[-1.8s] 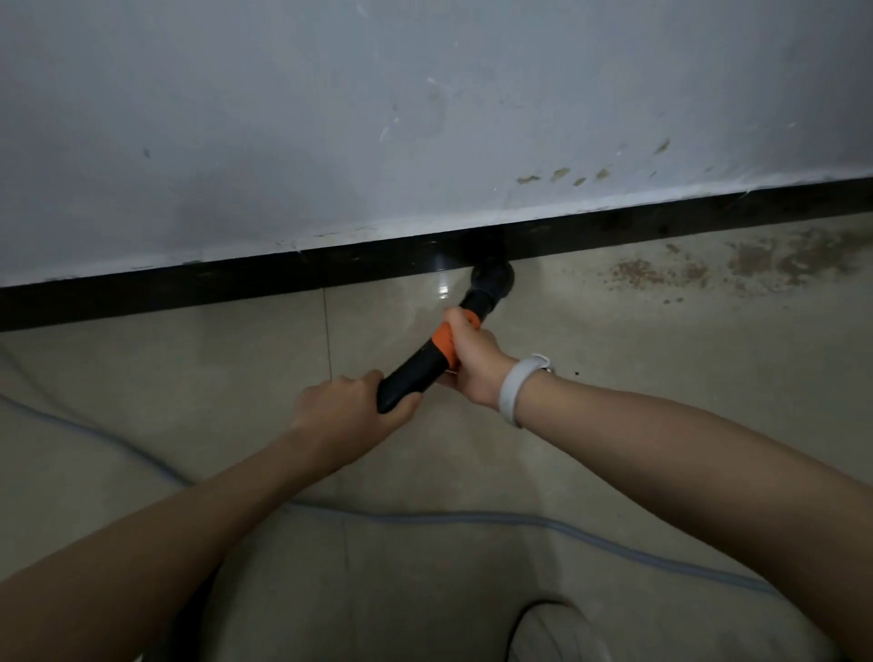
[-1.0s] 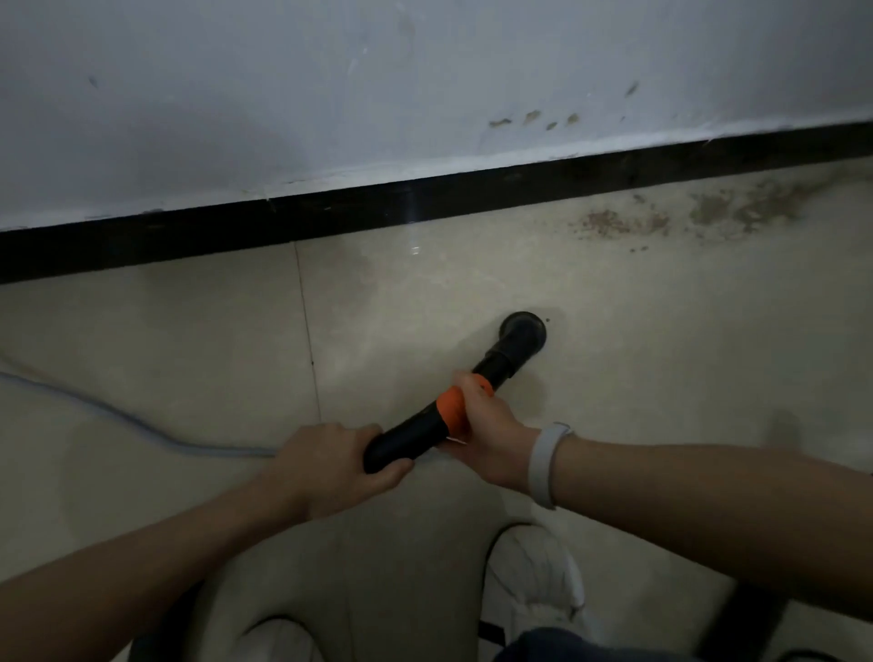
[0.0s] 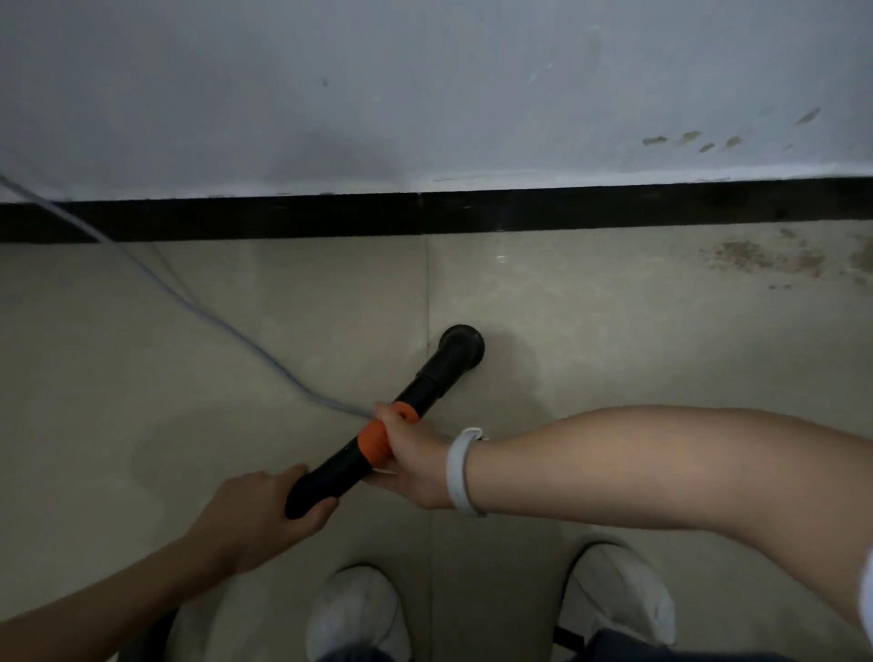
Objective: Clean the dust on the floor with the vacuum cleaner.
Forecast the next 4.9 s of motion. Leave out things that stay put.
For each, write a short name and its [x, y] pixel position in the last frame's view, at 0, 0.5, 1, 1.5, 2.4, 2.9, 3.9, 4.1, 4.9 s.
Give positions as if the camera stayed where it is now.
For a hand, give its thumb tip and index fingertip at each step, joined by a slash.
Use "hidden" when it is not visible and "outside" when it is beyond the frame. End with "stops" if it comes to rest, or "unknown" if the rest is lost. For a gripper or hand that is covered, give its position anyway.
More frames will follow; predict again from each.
black vacuum hose wand with orange collar: [375, 440] [402, 365] [599, 292] [635, 282] hidden hidden hidden hidden [812, 343]
left hand: [325, 512]/[307, 493] [376, 416]/[346, 429] [569, 332]/[533, 332] [599, 320]/[551, 323] unknown
right hand: [367, 412]/[373, 432] [396, 332]/[399, 349] [602, 264]/[592, 285] [698, 279]/[672, 290] unknown

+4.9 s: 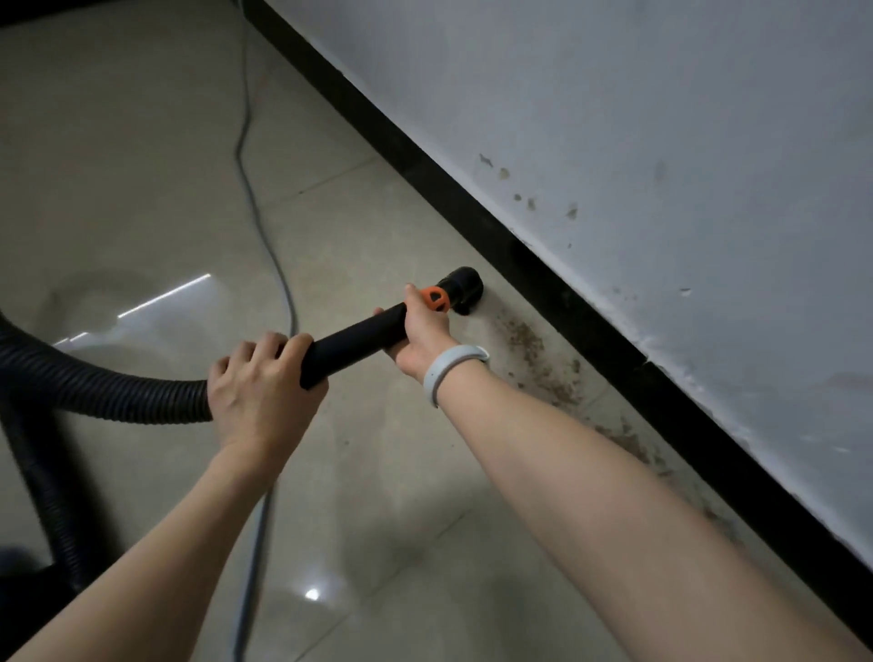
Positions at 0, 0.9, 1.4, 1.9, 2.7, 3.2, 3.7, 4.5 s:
black vacuum hose wand with orange collar: [397, 322] [495, 436] [501, 433] [434, 425] [453, 435] [506, 503] [535, 522] [582, 572]
left hand: [310, 377]/[298, 351] [414, 491]/[416, 470] [446, 502]/[435, 478] [389, 515]/[376, 496] [402, 517]/[400, 486] [436, 577]/[440, 551] [459, 583]/[463, 551] [506, 625]/[514, 599]
right hand: [399, 288]/[406, 304] [503, 404]/[504, 414] [501, 393]/[505, 404] [432, 386]/[440, 392] [442, 412]/[448, 413] [496, 476]/[498, 490] [528, 492]/[528, 508] [583, 532]/[579, 550]

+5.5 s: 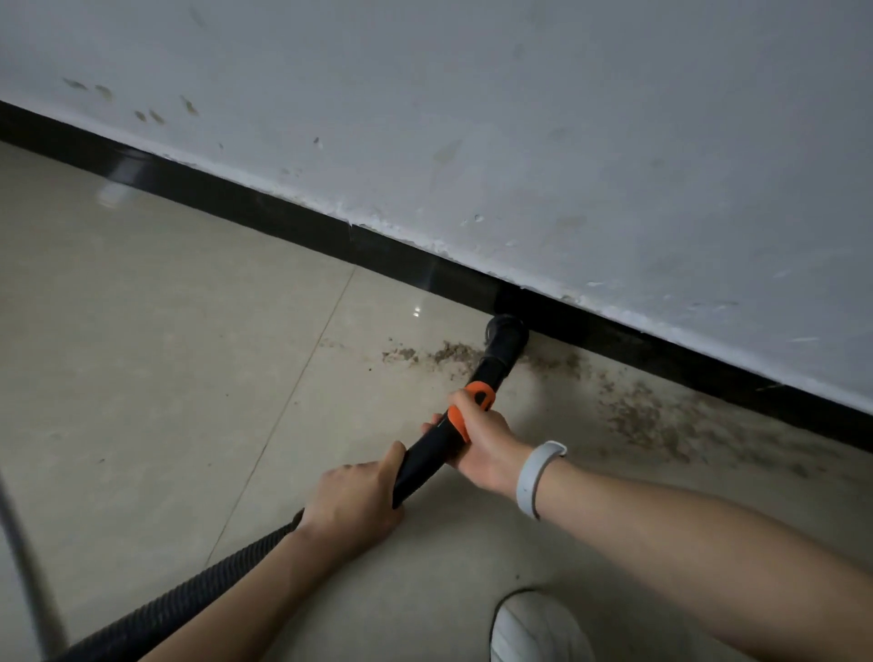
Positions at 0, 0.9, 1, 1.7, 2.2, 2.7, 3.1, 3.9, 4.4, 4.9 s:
black vacuum hose wand with orange collar: [456, 422] [326, 397] [324, 405] [445, 433] [532, 433] [388, 448] [225, 461] [74, 370] [221, 465] [161, 512]
left hand: [400, 484]/[401, 458] [279, 483]/[271, 455] [277, 497]/[271, 468] [387, 511]/[394, 481] [467, 492]/[472, 462] [324, 526]/[330, 498] [168, 566]/[165, 533] [76, 480]/[49, 456] [166, 595]/[152, 561] outside/[85, 628]
right hand: [437, 404]/[441, 407] [305, 376]/[315, 387] [306, 385]/[316, 395] [436, 408]/[440, 420] [523, 405]/[524, 418] [378, 423]/[381, 429] [210, 442]/[221, 444] [40, 357]/[55, 368] [205, 447]/[216, 458] [146, 483]/[154, 502]

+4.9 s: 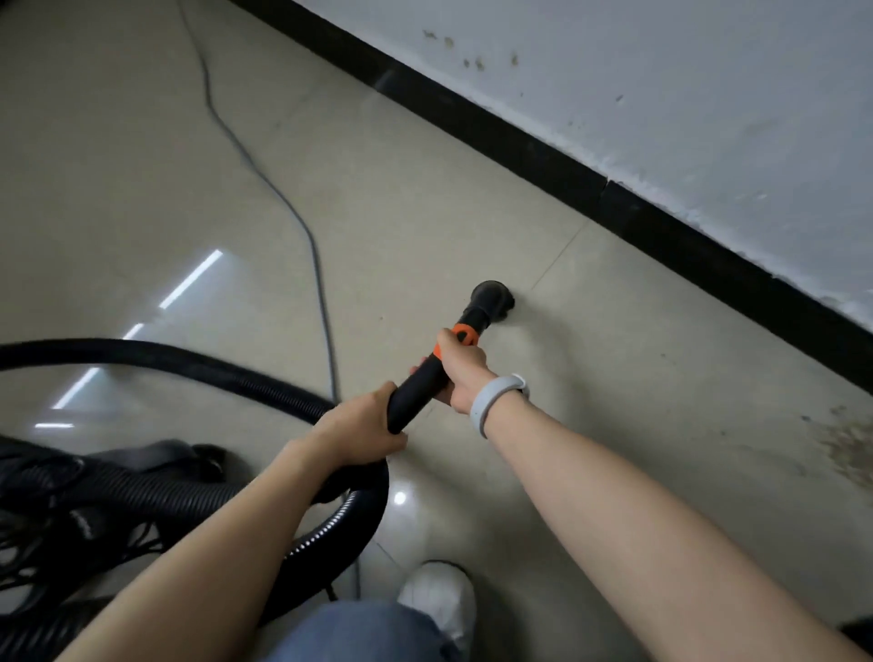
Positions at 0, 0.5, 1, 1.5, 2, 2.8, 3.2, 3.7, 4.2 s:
black vacuum hose wand with orange collar: [441, 359] [338, 375] [501, 421] [660, 493] [748, 536] [676, 455] [830, 592] [758, 459] [787, 476]
left hand: [403, 433]/[394, 408] [356, 460]/[334, 446] [461, 505]/[447, 480] [607, 550]/[586, 519] [678, 569]/[664, 530] [615, 508]/[601, 479] [740, 621]/[724, 579] [688, 510]/[672, 485] [709, 511]/[699, 485]
right hand: [432, 338]/[435, 351] [317, 370]/[328, 377] [493, 405]/[495, 416] [656, 471]/[644, 477] [754, 511]/[747, 514] [673, 436]/[668, 438] [824, 562]/[820, 572] [749, 438]/[748, 443] [777, 453]/[779, 465]

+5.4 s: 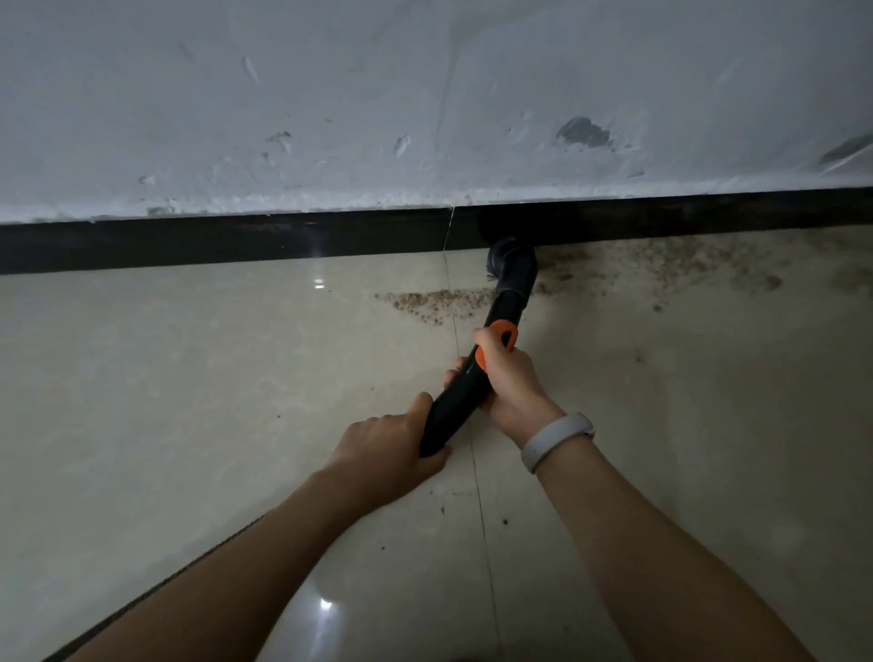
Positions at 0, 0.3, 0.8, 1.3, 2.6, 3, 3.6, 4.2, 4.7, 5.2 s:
black vacuum hose wand with orange collar: [482, 359] [497, 353] [332, 378] [140, 398] [331, 382] [150, 415] outside [218, 403] [97, 455] outside
left hand: [450, 439]/[431, 411] [465, 430]/[442, 405] [302, 477]/[283, 473] [156, 511]/[125, 540] [313, 468]/[277, 471] [166, 524]/[144, 544] [43, 481]/[20, 520] [226, 489]/[201, 500] [125, 558]/[95, 577] outside
right hand: [465, 338]/[466, 348] [482, 332]/[484, 343] [313, 369]/[322, 369] [95, 403]/[155, 397] [307, 367]/[312, 376] [129, 413]/[143, 417] outside [196, 399]/[207, 402] [70, 457]/[90, 459] outside

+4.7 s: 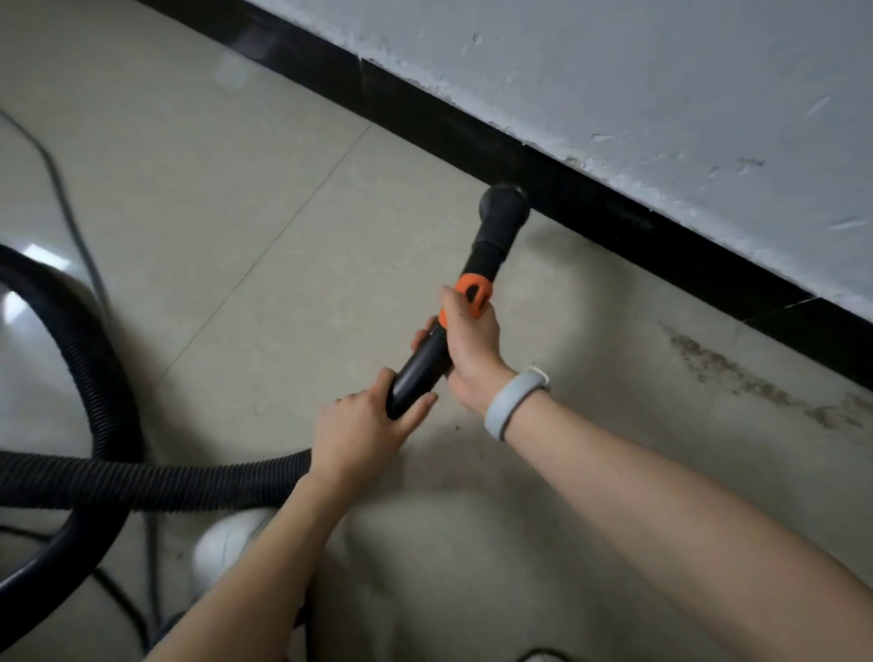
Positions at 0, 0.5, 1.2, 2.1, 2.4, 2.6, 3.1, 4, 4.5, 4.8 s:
black vacuum hose wand with orange collar: [453, 310] [363, 322] [489, 410] [394, 488] [301, 498] [280, 494] [444, 485] [544, 582] [499, 444] [516, 465]
left hand: [431, 391]/[396, 387] [331, 397]/[293, 402] [439, 474]/[394, 465] [334, 527]/[288, 521] [279, 518]/[208, 521] [258, 510]/[176, 521] [427, 502]/[365, 493] [521, 588]/[476, 545] [473, 466]/[421, 457] [491, 487]/[443, 471]
right hand: [435, 299]/[447, 310] [346, 311]/[354, 321] [479, 388]/[473, 406] [393, 455]/[388, 473] [305, 459]/[293, 490] [289, 454]/[277, 484] [451, 452]/[440, 471] [561, 555]/[543, 563] [509, 417]/[499, 435] [520, 438]/[509, 451]

